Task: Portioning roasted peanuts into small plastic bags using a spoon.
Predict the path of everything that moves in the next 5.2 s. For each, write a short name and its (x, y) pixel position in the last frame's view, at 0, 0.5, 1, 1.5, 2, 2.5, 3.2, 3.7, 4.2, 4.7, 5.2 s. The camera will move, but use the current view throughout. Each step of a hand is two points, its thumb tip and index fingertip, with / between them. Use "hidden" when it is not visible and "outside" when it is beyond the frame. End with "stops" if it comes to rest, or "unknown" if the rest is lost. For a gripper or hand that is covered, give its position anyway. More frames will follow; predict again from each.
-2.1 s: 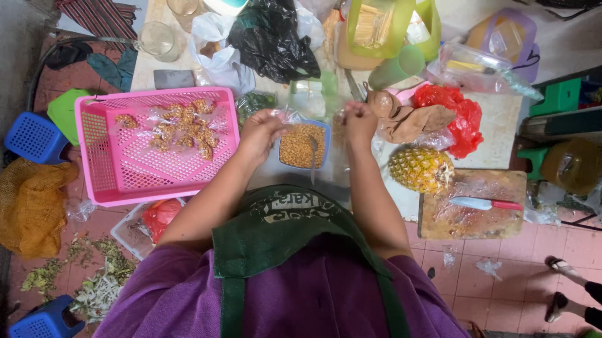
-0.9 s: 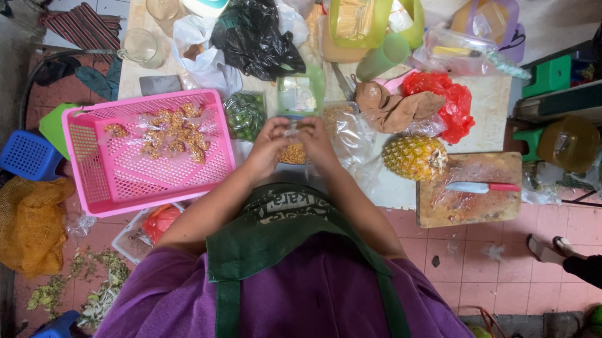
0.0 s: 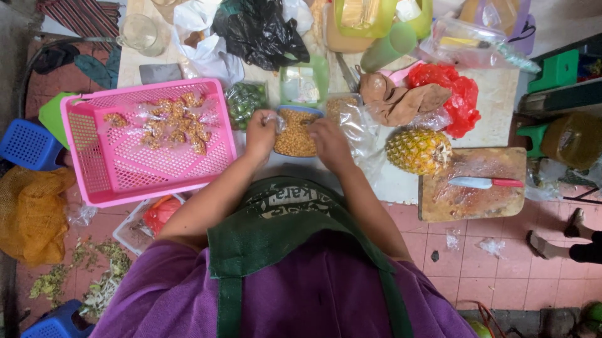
metal spoon: (309, 123) (315, 132) (315, 129) (314, 127) (333, 133) (300, 136) (304, 113) stops
small clear plastic bag: (277, 122) (279, 126) (286, 137) (285, 140) (286, 140) (290, 144) (283, 142) (224, 155) (242, 141) (295, 124) (301, 118)
left hand: (273, 120)/(275, 114) (277, 123)/(277, 120) (289, 125)/(292, 126) (289, 125)/(291, 126) (290, 132)/(290, 129) (291, 125)/(295, 127) (279, 139)/(280, 134) (224, 157)/(222, 154) (241, 147)/(232, 119) (287, 133)/(295, 125) (291, 126)/(291, 124)
right hand: (310, 140)/(306, 133) (332, 123)/(327, 123) (337, 120)/(332, 120) (326, 135)/(324, 131) (356, 128)/(351, 128) (312, 144)/(309, 142) (284, 139)/(288, 139) (233, 149)/(238, 145) (245, 141)/(243, 131) (294, 125)/(293, 121) (321, 112)/(324, 90)

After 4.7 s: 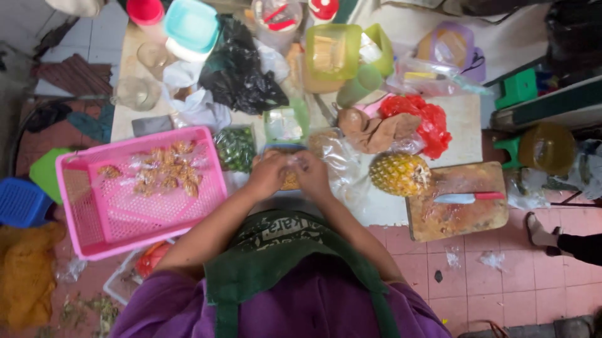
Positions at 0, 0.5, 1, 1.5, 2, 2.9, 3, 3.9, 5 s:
small clear plastic bag: (292, 163) (297, 157) (300, 156) (296, 163) (299, 158) (295, 171) (296, 168) (193, 140) hidden
pack of small plastic bags: (283, 124) (283, 124) (283, 124) (283, 124) (283, 124) (283, 124) (283, 124) (294, 117) (289, 118)
left hand: (283, 170)/(291, 162) (287, 164)/(287, 162) (289, 158)/(294, 153) (296, 161)/(296, 159) (294, 157)/(297, 149) (299, 160)/(300, 154) (297, 158)/(304, 160) (259, 143)/(254, 136) (294, 133)/(283, 116)
right hand: (290, 163)/(290, 159) (317, 154)/(319, 134) (309, 158)/(306, 168) (306, 160)/(304, 157) (296, 167)/(301, 160) (300, 168)/(298, 162) (303, 164)/(301, 159) (295, 128)/(305, 116) (311, 130)/(306, 116)

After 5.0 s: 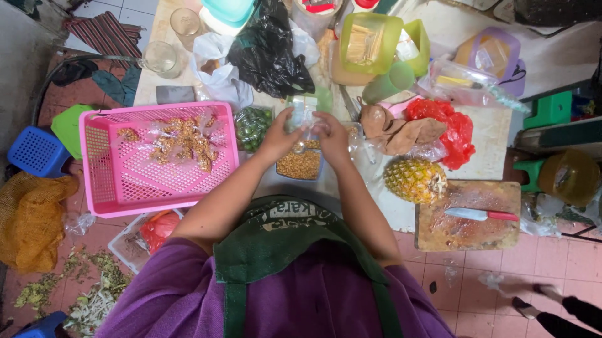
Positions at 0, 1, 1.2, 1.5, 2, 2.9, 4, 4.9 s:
metal spoon: (309, 146) hidden hidden hidden hidden hidden (322, 150) (305, 153)
small clear plastic bag: (306, 122) (305, 144) (306, 143) (307, 141) (305, 147) (306, 147) (287, 141) (294, 157)
left hand: (303, 129)/(294, 111) (301, 139)/(304, 138) (300, 139)/(302, 137) (304, 140)/(303, 141) (303, 149)/(296, 131) (305, 152)/(304, 138) (287, 139)/(287, 133) (296, 141)/(299, 141)
right hand: (321, 127)/(317, 113) (311, 147)/(314, 144) (313, 145)/(319, 145) (312, 147)/(320, 148) (318, 144)/(322, 143) (313, 148)/(329, 123) (335, 142)/(326, 145) (311, 158)/(306, 153)

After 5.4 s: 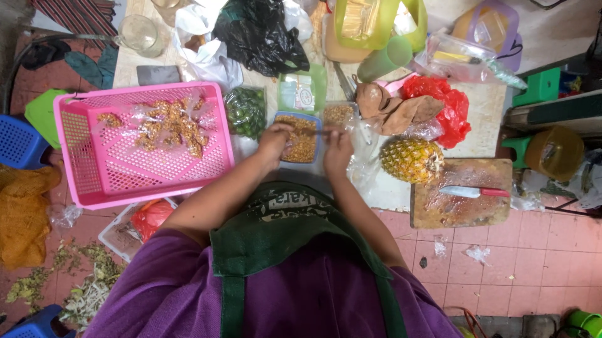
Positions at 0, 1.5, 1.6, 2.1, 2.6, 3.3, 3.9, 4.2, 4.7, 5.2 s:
small clear plastic bag: (286, 139) (298, 143) (301, 141) (303, 139) (309, 133) (307, 133) (301, 133) (304, 141) (302, 136) (307, 138)
left hand: (289, 134)/(292, 128) (296, 135)/(298, 132) (297, 136)/(299, 133) (297, 135)/(299, 124) (295, 146)/(302, 132) (300, 140)/(299, 140) (300, 124)/(305, 120) (302, 138)/(304, 137) (300, 134)/(302, 133) (305, 134)/(306, 133)
right hand: (336, 129)/(331, 129) (303, 140)/(300, 135) (303, 141)/(304, 138) (296, 148)/(303, 127) (329, 128)/(328, 124) (334, 124)/(334, 111) (311, 140)/(309, 144) (305, 144)/(302, 143) (316, 133)/(321, 125) (311, 142)/(315, 141)

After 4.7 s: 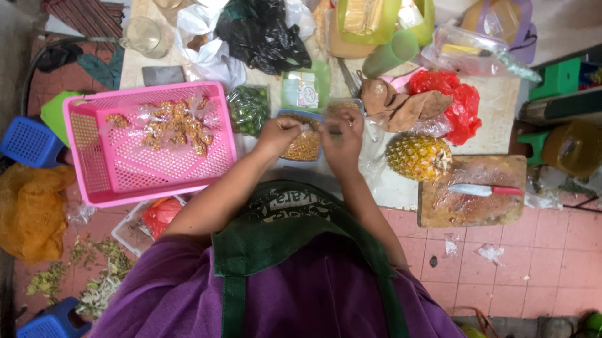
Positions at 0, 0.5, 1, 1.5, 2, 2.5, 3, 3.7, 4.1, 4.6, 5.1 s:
small clear plastic bag: (305, 132) (306, 136) (301, 139) (295, 141) (200, 103) (182, 96) stops
small clear plastic bag: hidden hidden hidden hidden hidden (304, 89) (343, 87) (313, 119) (310, 118) (303, 116) (309, 121)
pack of small plastic bags: (302, 90) (302, 90) (302, 90) (302, 90) (302, 90) (302, 90) (306, 91) (306, 78) stops
left hand: (304, 131)/(306, 129) (309, 130)/(310, 129) (304, 130)/(310, 133) (302, 135)/(306, 133) (220, 119)/(220, 112) (269, 104)/(267, 95) (292, 95)/(292, 87) (313, 117)/(316, 101) (302, 109)/(299, 116) (301, 110)/(294, 119) (309, 121)/(307, 121)
right hand: (319, 129)/(324, 121) (314, 138)/(318, 137) (309, 138)/(311, 130) (308, 138)/(303, 137) (308, 87)/(315, 90) (302, 91)/(308, 90) (346, 80)/(341, 85) (322, 115)/(319, 123) (317, 116)/(315, 116) (311, 121)/(314, 121) (315, 124)/(319, 121)

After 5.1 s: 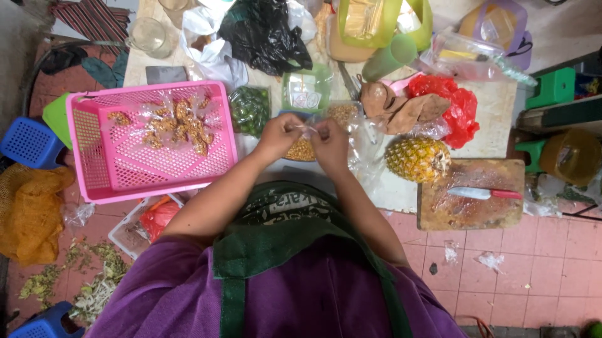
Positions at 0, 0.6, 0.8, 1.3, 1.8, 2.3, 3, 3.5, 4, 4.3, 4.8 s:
metal spoon: hidden hidden hidden (317, 124) (321, 131) (321, 126) (320, 129) (331, 128) (316, 128) hidden hidden
small clear plastic bag: (306, 129) (306, 120) (300, 125) (277, 118) (279, 122) (289, 131) (287, 135) (289, 135) (290, 138) (300, 139) (303, 135)
left hand: (306, 129)/(304, 128) (302, 132)/(295, 114) (299, 131)/(298, 115) (275, 114)/(275, 108) (280, 118)/(280, 114) (293, 122)/(297, 122) (290, 124)/(293, 121) (292, 124)/(295, 123) (294, 128)/(294, 125) (299, 130)/(300, 126) (298, 133)/(298, 127)
right hand: (312, 131)/(315, 129) (308, 132)/(316, 122) (306, 135)/(311, 127) (327, 126)/(332, 120) (339, 123)/(334, 125) (343, 120)/(338, 121) (340, 124)/(334, 126) (358, 125)/(353, 126) (328, 120)/(347, 109) (301, 138)/(303, 130) (309, 134)/(312, 132)

